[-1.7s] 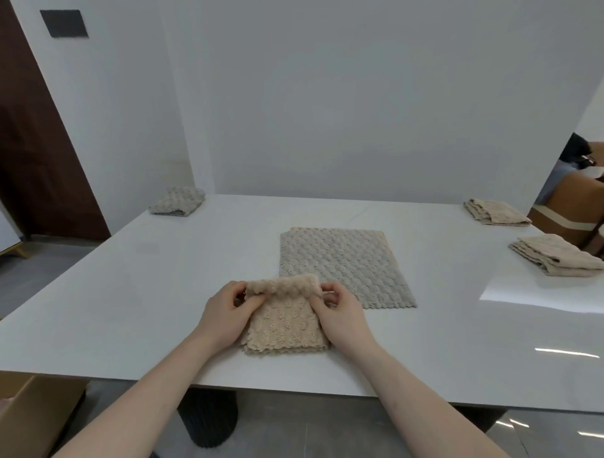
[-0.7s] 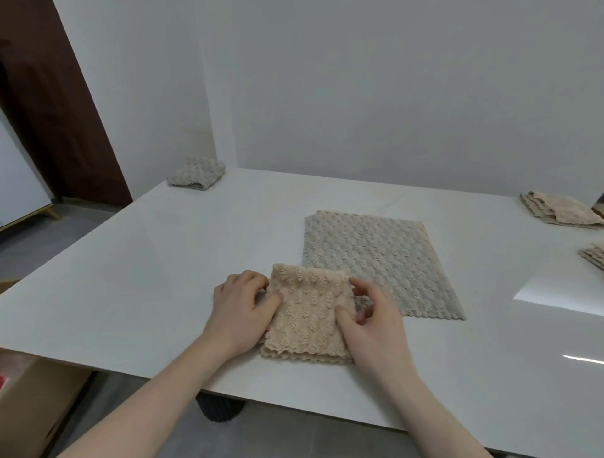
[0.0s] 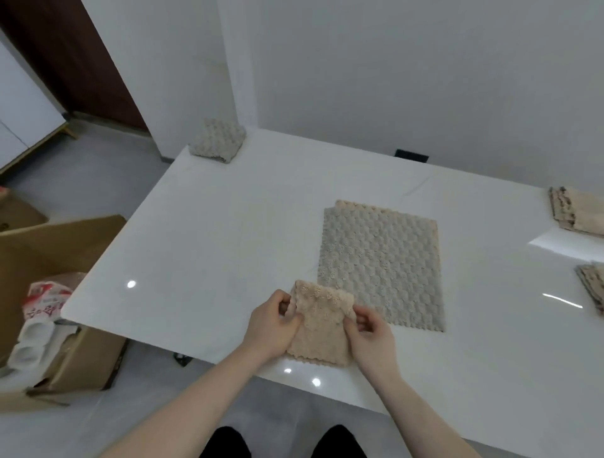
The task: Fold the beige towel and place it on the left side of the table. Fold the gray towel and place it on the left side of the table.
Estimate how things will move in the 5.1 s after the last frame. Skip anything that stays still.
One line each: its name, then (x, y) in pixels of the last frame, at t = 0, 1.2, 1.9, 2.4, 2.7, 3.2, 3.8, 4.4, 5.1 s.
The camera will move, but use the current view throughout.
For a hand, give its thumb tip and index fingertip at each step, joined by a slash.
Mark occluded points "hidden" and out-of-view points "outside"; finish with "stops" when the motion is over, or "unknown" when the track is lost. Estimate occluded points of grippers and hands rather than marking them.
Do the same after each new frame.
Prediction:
beige textured towel: (321, 324) (155, 272) (113, 255) (132, 216) (153, 193) (184, 181) stops
left hand: (302, 315)/(296, 312) (77, 267)/(90, 263) (27, 242)/(56, 231) (62, 202)/(90, 193) (96, 176)/(122, 171) (137, 170)/(164, 165) (125, 185)/(157, 177) (156, 217)/(182, 199) (163, 252)/(196, 228)
right hand: (345, 317)/(346, 309) (170, 248)/(175, 230) (105, 242)/(120, 225) (132, 200)/(145, 188) (152, 178)/(162, 170) (182, 166)/(191, 161) (167, 181)/(183, 180) (232, 247)/(243, 218) (259, 289)/(270, 253)

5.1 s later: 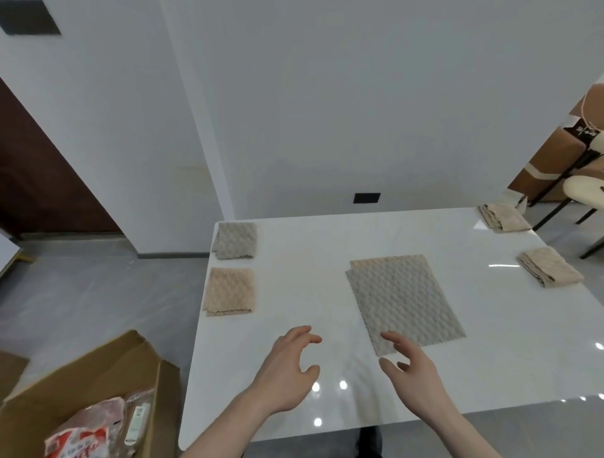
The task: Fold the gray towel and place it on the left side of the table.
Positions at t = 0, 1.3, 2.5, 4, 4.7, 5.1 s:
gray textured towel: (403, 302) (403, 305) (406, 295) (439, 365) (407, 332) (403, 321)
left hand: (315, 362)/(322, 335) (402, 343)/(398, 325) (384, 333)/(395, 319) (430, 357)/(414, 364) (382, 307)/(381, 317) (376, 303)/(379, 306)
right hand: (382, 361)/(379, 336) (440, 342)/(434, 322) (466, 316)/(454, 310) (511, 339)/(530, 354) (453, 297)/(454, 305) (450, 291)/(445, 295)

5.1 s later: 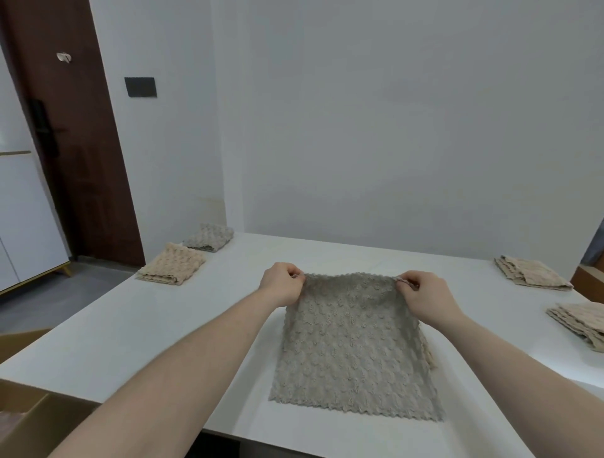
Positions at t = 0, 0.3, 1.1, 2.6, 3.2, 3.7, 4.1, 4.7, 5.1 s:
gray textured towel: (354, 345) (353, 352) (357, 379) (360, 378) (319, 375) (309, 373) stops
left hand: (300, 275)/(304, 281) (301, 284)/(305, 287) (300, 391)/(303, 396) (299, 351)/(291, 331) (283, 339)/(289, 333) (289, 338)/(284, 350) (283, 343)/(271, 355) (289, 351)/(284, 353) (290, 351)/(279, 362)
right hand: (400, 281)/(395, 288) (406, 299)/(397, 300) (429, 422)/(422, 420) (412, 350)/(418, 351) (310, 309)/(317, 314) (313, 328)/(311, 323) (328, 371)/(328, 357) stops

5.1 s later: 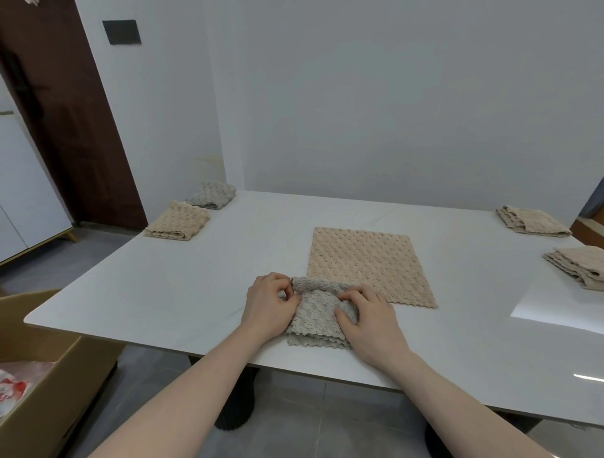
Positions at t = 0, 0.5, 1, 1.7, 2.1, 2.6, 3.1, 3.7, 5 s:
gray textured towel: (319, 313) (323, 308) (324, 309) (330, 328) (316, 329) (216, 301) (181, 281) (149, 281) (131, 277)
left hand: (301, 293)/(291, 302) (295, 287)/(283, 269) (300, 298)/(295, 284) (307, 300)/(302, 297) (294, 279)/(287, 279) (141, 243)/(138, 221) (111, 219)/(118, 206) (93, 222)/(106, 211) (62, 225)/(102, 218)
right hand: (338, 307)/(338, 297) (349, 295)/(351, 287) (349, 304)/(354, 280) (350, 312)/(354, 282) (336, 286)/(337, 260) (216, 236)/(230, 211) (175, 219)/(191, 202) (137, 230)/(162, 222) (112, 245)/(139, 227)

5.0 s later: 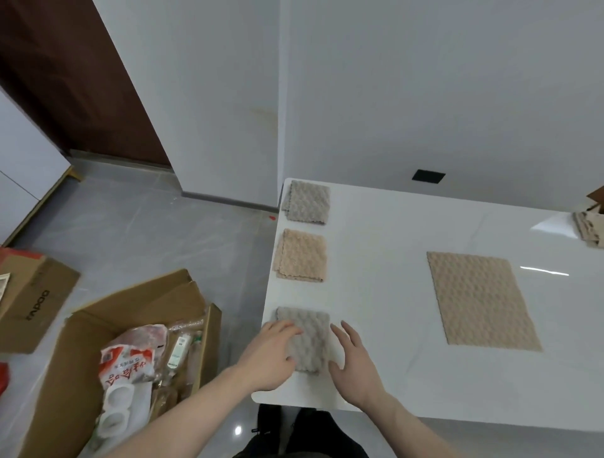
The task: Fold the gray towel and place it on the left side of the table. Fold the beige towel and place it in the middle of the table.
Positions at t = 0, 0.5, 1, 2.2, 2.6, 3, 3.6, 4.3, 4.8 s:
gray textured towel: (304, 339) (293, 333) stops
beige textured towel: (481, 298) (481, 298) (481, 298) (481, 298) (481, 298) (481, 298) (478, 304) (483, 330) (494, 354)
left hand: (290, 354)/(301, 324) (362, 357)/(370, 328) (502, 376)/(496, 344) (492, 357)/(481, 324) (490, 359)/(482, 330) (488, 366)/(478, 339) (474, 361)/(473, 346) (464, 391)/(474, 382) (490, 417)/(491, 422)
right hand: (334, 362)/(332, 325) (399, 357)/(397, 324) (524, 372)/(521, 342) (546, 361)/(538, 335) (541, 359)/(537, 337) (541, 366)/(534, 347) (544, 363)/(536, 357) (559, 390)/(559, 394) (593, 401)/(587, 403)

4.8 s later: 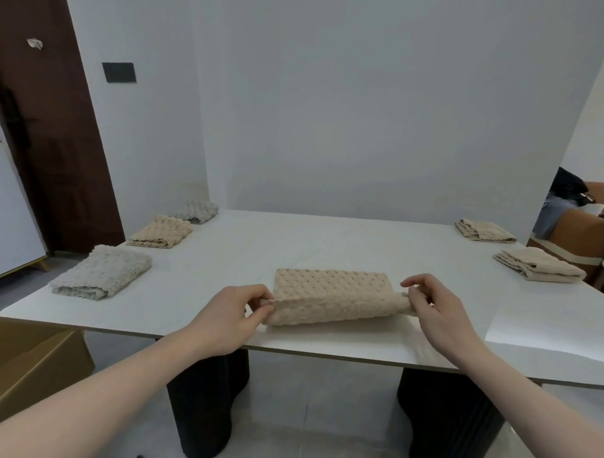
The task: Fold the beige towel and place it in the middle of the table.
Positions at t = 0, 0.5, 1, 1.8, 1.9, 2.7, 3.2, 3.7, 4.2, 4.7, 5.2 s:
beige textured towel: (335, 297) (338, 287) (331, 296) (334, 293) (334, 293) (337, 293) (332, 287) (310, 286) (306, 290) (302, 286) (300, 288)
left hand: (271, 305)/(272, 313) (280, 254)/(275, 266) (285, 272)/(280, 268) (283, 264)/(283, 266) (284, 265)/(284, 265) (285, 264)/(278, 264) (278, 266)/(278, 265) (276, 263)/(278, 264) (274, 257)/(278, 265) (282, 259)/(281, 262) (284, 264)/(277, 265)
right hand: (412, 290)/(401, 290) (388, 249)/(393, 253) (380, 269)/(389, 267) (387, 267)/(385, 271) (385, 269)/(384, 275) (381, 264)/(389, 264) (359, 242)/(359, 236) (305, 239)/(308, 229) (316, 261)/(315, 247) (309, 288)/(312, 278) (307, 284)/(314, 264)

